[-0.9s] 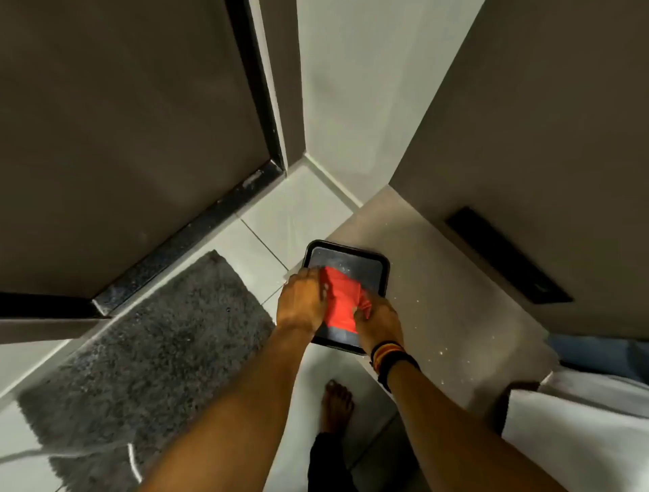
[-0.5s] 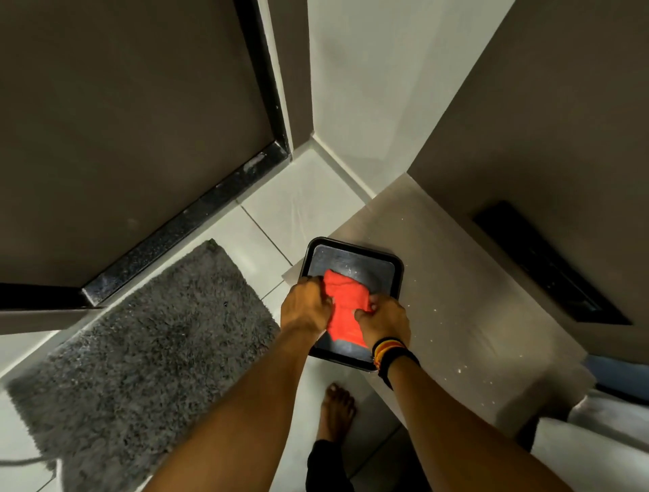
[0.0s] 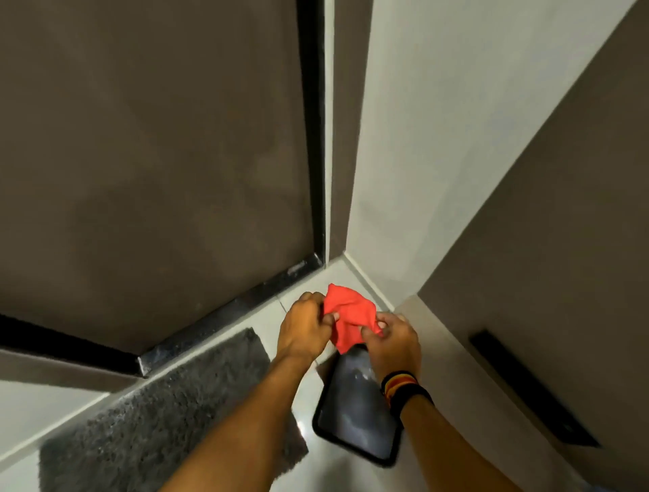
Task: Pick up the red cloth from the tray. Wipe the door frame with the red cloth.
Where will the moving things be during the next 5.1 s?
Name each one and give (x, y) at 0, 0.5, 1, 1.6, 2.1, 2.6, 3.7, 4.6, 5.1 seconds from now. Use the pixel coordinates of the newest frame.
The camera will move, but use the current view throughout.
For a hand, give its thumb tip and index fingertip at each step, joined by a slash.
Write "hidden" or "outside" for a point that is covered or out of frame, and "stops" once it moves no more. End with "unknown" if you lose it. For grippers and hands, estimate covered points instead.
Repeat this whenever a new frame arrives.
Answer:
red cloth: (350, 317) outside hidden hidden hidden hidden hidden hidden hidden
left hand: (337, 313)/(329, 311) outside unknown
right hand: (366, 330)/(370, 323) outside unknown

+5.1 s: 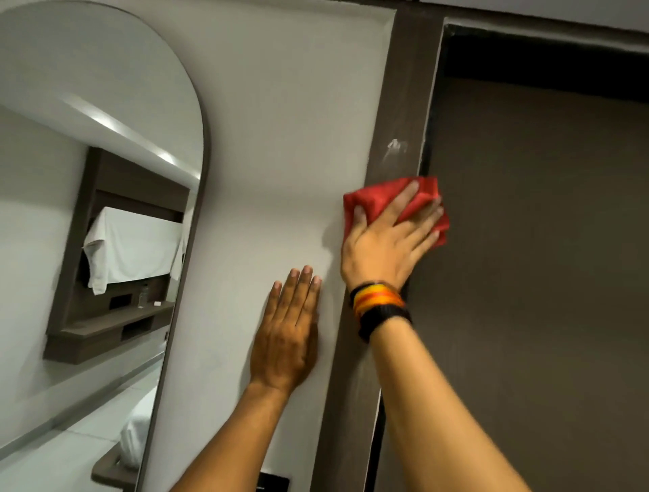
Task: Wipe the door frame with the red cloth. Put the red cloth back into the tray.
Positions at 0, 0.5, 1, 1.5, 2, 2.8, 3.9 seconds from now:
red cloth: (396, 210) (410, 129) (417, 63) (389, 232) (355, 463) outside hidden
left hand: (307, 313)/(310, 276) (311, 313)/(310, 278) (308, 315)/(310, 277) (310, 313)/(312, 278) (328, 470)/(318, 444) outside unknown
right hand: (361, 206)/(419, 189) (378, 125)/(434, 105) (383, 69)/(439, 39) (355, 241)/(408, 222) (319, 481)/(370, 449) outside unknown

